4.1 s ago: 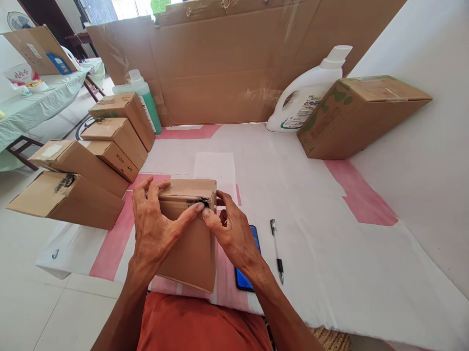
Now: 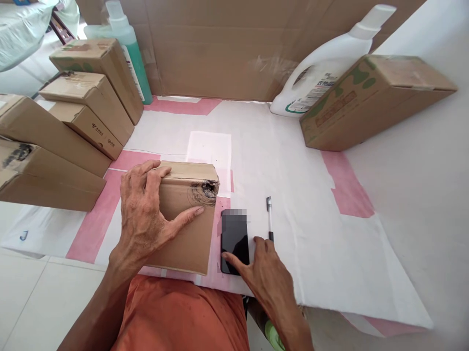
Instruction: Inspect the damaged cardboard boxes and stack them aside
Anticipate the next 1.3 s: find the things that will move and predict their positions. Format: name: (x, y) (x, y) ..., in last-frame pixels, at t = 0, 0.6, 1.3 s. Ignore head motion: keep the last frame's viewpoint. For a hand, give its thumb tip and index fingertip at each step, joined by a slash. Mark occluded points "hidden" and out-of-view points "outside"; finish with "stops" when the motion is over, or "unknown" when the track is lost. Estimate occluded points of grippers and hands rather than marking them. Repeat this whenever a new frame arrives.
plain brown cardboard box with black-marked corner: (183, 218) (185, 215) (180, 208)
dark smartphone: (235, 242) (245, 246) (175, 242)
right hand: (233, 248)/(249, 244) (241, 251)/(232, 240) (240, 232)/(189, 251)

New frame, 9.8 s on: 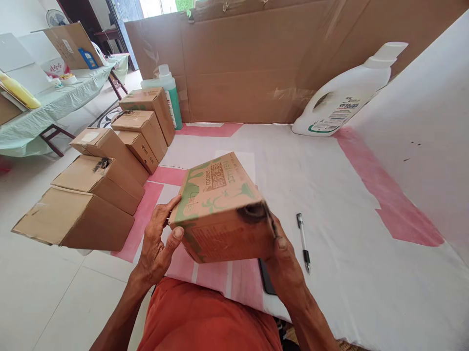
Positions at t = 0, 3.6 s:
clear pen with black grip: (303, 242) outside
cardboard box with green print: (222, 210) outside
left hand: (181, 224)/(181, 197) outside/(183, 261)
right hand: (280, 235)/(259, 203) (364, 307)/(339, 315)

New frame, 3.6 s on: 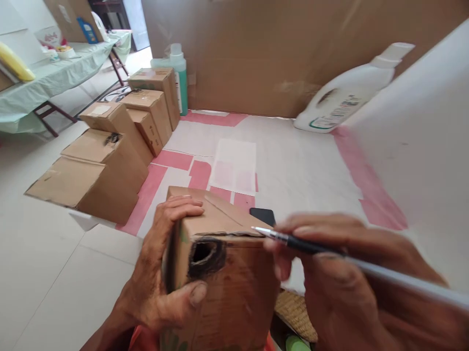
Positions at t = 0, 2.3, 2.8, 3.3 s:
clear pen with black grip: (359, 265) (292, 226) (292, 226) hidden
dark smartphone: (262, 217) hidden hidden (328, 263)
cardboard box with green print: (224, 273) hidden hidden (204, 292)

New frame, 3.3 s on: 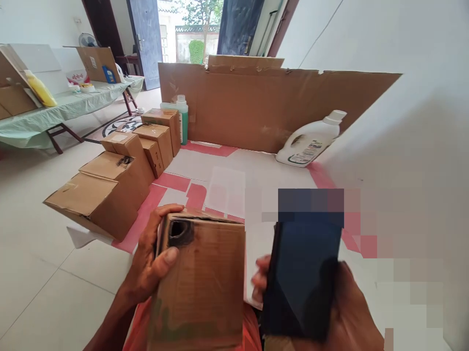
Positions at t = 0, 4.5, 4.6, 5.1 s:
plain brown cardboard box with black-marked corner: (92, 205) (92, 205) (92, 205) (141, 215)
dark smartphone: (302, 273) hidden hidden (259, 233)
left hand: (179, 246)/(182, 211) (21, 191)/outside outside/(6, 199) (114, 249)/(129, 234)

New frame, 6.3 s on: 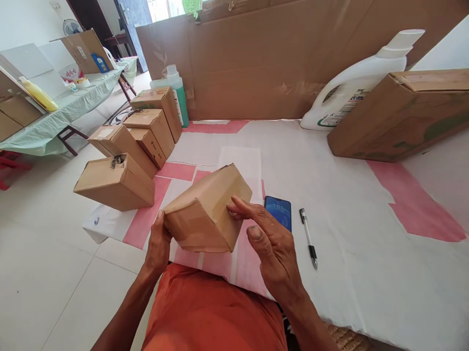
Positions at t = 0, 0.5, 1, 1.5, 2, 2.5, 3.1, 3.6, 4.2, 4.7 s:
plain brown cardboard box with black-marked corner: (207, 212) (201, 229) (239, 255) (220, 269) (218, 267) (215, 271) (212, 263) stops
clear pen with black grip: (309, 238) (309, 238) (309, 238) (309, 238) (309, 238) (309, 238) (307, 230) (330, 260) (318, 267) (359, 250)
left hand: (160, 209)/(177, 213) (180, 251)/(188, 239) (205, 277)/(202, 248) (224, 223)/(216, 211) (220, 225)/(208, 214) (222, 227)/(216, 221) (220, 235)/(218, 214) (222, 238)/(219, 217) stops
right hand: (254, 226)/(231, 197) (201, 252)/(201, 227) (253, 241)/(257, 223) (240, 267)/(247, 235) (228, 233)/(235, 208) (230, 236)/(235, 211) (304, 238)/(313, 246) (281, 234)/(279, 233) (253, 239)/(247, 239) (289, 217)/(285, 223)

